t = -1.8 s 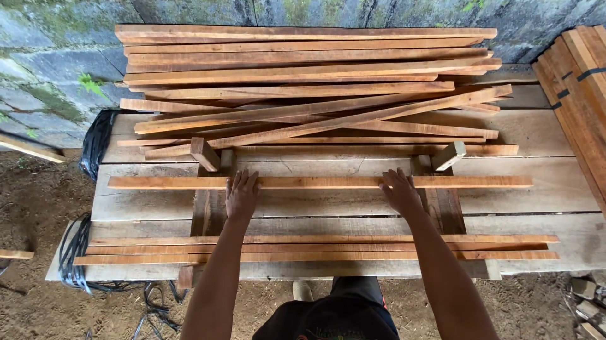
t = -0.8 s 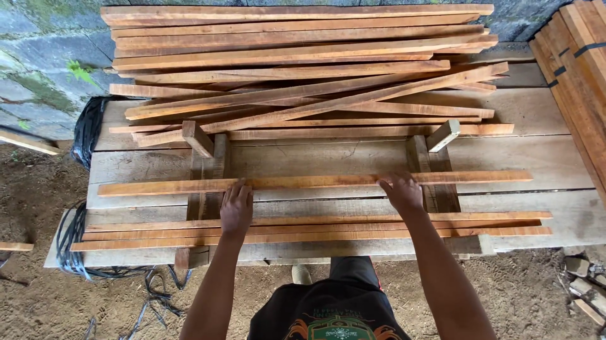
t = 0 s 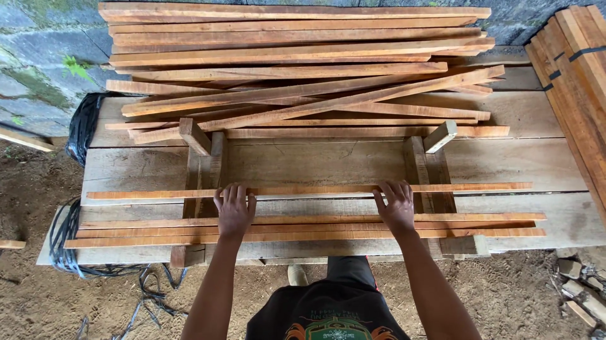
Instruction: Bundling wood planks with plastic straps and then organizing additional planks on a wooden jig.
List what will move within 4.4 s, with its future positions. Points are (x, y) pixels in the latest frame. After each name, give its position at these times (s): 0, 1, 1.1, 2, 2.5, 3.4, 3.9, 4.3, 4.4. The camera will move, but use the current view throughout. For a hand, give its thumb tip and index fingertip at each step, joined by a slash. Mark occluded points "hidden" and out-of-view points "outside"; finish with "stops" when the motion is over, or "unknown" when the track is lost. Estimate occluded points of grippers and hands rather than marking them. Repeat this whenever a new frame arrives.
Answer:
long wooden slat: (312, 190) (309, 204) (309, 206) (313, 202) stops
long wooden slat: (303, 52) (303, 52) (303, 52) (303, 52) (303, 52) (319, 61) (312, 139) (318, 152) (318, 152)
left hand: (250, 195)/(246, 191) (249, 188)/(248, 200) (247, 189)/(246, 203) (260, 159)/(251, 165) (244, 68)/(240, 60) (250, 70)/(242, 55) (259, 146)/(239, 140) (268, 159)/(259, 146) (270, 158)/(261, 144)
right hand: (374, 191)/(379, 185) (372, 191)/(377, 196) (372, 190)/(379, 199) (374, 158)/(381, 163) (378, 68)/(379, 56) (387, 70)/(392, 54) (373, 144)/(391, 139) (373, 159)/(381, 150) (371, 158)/(381, 149)

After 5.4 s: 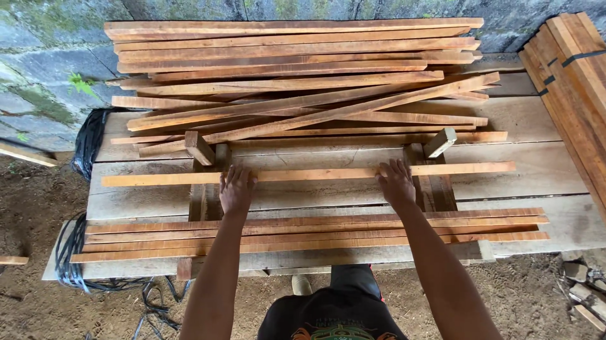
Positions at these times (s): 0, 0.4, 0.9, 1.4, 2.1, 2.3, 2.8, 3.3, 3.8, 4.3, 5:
long wooden slat: (312, 175) (311, 179) (311, 183) (309, 186) (308, 195) (308, 198) (309, 201) (313, 206) stops
long wooden slat: (324, 115) (324, 115) (324, 115) (324, 115) (324, 115) (324, 115) (324, 115) (324, 115) (328, 112) (315, 54) (320, 109)
left hand: (256, 180)/(251, 170) (250, 189)/(246, 179) (250, 185)/(246, 186) (252, 191)/(247, 186) (259, 188)/(253, 191) (257, 186)/(253, 196) (254, 187)/(248, 199) (255, 140)/(258, 144) (246, 127)/(245, 135) (233, 78)/(240, 78) (264, 107)/(264, 92)
right hand: (376, 177)/(379, 164) (376, 178)/(381, 171) (377, 184)/(383, 184) (372, 187)/(382, 177) (371, 184)/(379, 188) (373, 181)/(378, 190) (372, 178)/(381, 186) (367, 141)/(370, 137) (379, 102)/(375, 111) (364, 75)/(360, 75) (362, 100)/(364, 82)

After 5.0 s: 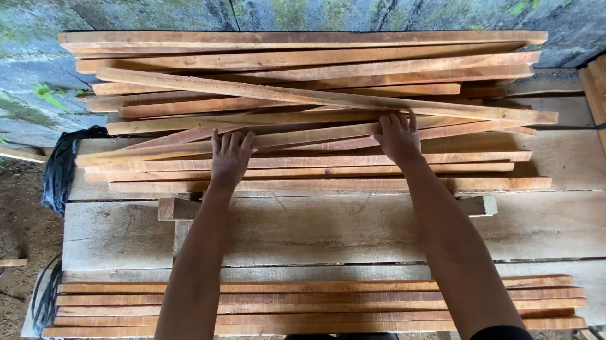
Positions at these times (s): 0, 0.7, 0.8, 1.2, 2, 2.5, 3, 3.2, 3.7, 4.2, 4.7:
long wooden slat: (303, 137) (278, 139) (278, 136) (310, 164) (321, 227) (329, 243) (324, 251) (322, 256) (318, 263) (323, 269) (322, 284)
left hand: (253, 150)/(252, 134) (206, 140)/(194, 128) (205, 142)/(194, 126) (215, 180)/(200, 165) (253, 235)/(246, 221) (253, 238)/(249, 229) (253, 257)/(242, 248) (239, 266)/(241, 255) (247, 267)/(239, 258) (248, 275)/(242, 268) (261, 276)/(234, 294)
right hand: (377, 138)/(382, 119) (372, 149)/(375, 136) (377, 140)/(380, 131) (394, 157)/(406, 141) (382, 233)/(389, 220) (386, 242)/(390, 233) (388, 251)/(390, 234) (389, 250)/(393, 238) (387, 264)/(393, 251) (386, 264)/(392, 256) (379, 272)/(398, 284)

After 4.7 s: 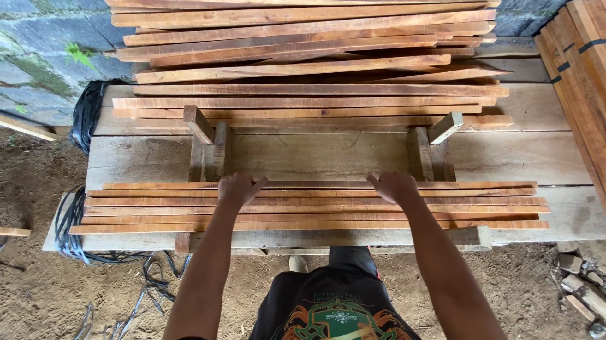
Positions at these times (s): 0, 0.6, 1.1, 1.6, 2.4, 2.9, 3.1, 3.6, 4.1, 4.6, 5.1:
left hand: (269, 175)/(247, 193) (256, 173)/(248, 182) (250, 174)/(246, 181) (252, 177)/(245, 188) (251, 172)/(246, 182) (251, 171)/(247, 180) (250, 171)/(247, 180) (252, 169)/(249, 178) (260, 164)/(252, 178) (261, 110)/(258, 98) (266, 112)/(261, 99)
right hand: (367, 177)/(383, 194) (367, 176)/(382, 176) (377, 173)/(384, 176) (374, 172)/(383, 175) (382, 170)/(386, 180) (386, 169)/(388, 179) (387, 168)/(387, 179) (386, 168)/(390, 181) (383, 162)/(386, 171) (372, 110)/(371, 101) (364, 111)/(371, 97)

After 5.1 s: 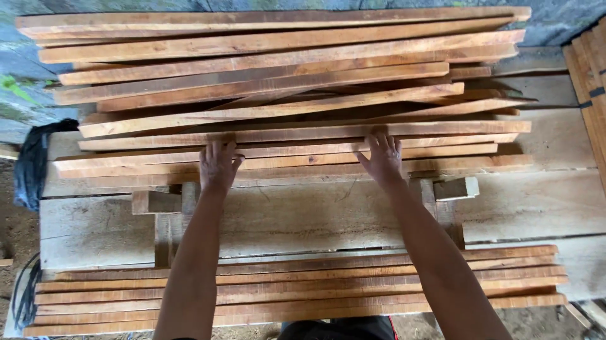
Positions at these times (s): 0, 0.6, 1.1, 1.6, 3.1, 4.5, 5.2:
long wooden slat: (289, 151) (284, 155) (302, 198) (300, 214) (296, 253) (297, 265) (307, 257)
left hand: (240, 160)/(233, 145) (236, 166)/(227, 152) (223, 211)/(204, 203) (240, 220)/(231, 206) (231, 252)/(228, 252) (229, 260)/(225, 262) (244, 200)/(240, 200)
right hand: (358, 154)/(366, 139) (367, 152)/(371, 142) (384, 201)/(409, 178) (369, 217)/(378, 201) (374, 236)/(381, 236) (357, 269)/(367, 249) (368, 193)/(374, 186)

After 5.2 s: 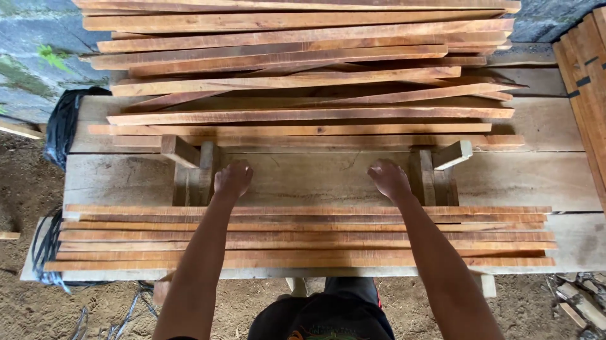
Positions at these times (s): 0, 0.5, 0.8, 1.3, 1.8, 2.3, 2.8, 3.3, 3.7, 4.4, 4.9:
long wooden slat: (312, 114) (312, 114) (313, 123) stops
long wooden slat: (294, 129) (290, 136) (292, 142) (289, 135) (297, 132) (295, 139) (288, 144) (286, 124) (291, 162) (303, 186) (300, 189)
left hand: (252, 169)/(248, 171) (254, 144)/(251, 130) (256, 144)/(248, 135) (248, 133)/(241, 127) (247, 160)/(246, 140) (247, 146)/(241, 141) (243, 151)/(236, 140) (242, 124)/(227, 111) (251, 167)/(234, 163) (250, 185)/(248, 175) (248, 193)/(245, 184)
right hand: (367, 170)/(373, 166) (364, 145)/(366, 133) (358, 145)/(367, 133) (366, 137)/(378, 135) (361, 157)/(367, 142) (364, 148)/(369, 139) (362, 150)/(367, 138) (380, 128)/(389, 117) (383, 168)/(399, 156) (376, 185)/(379, 179) (372, 194)/(377, 181)

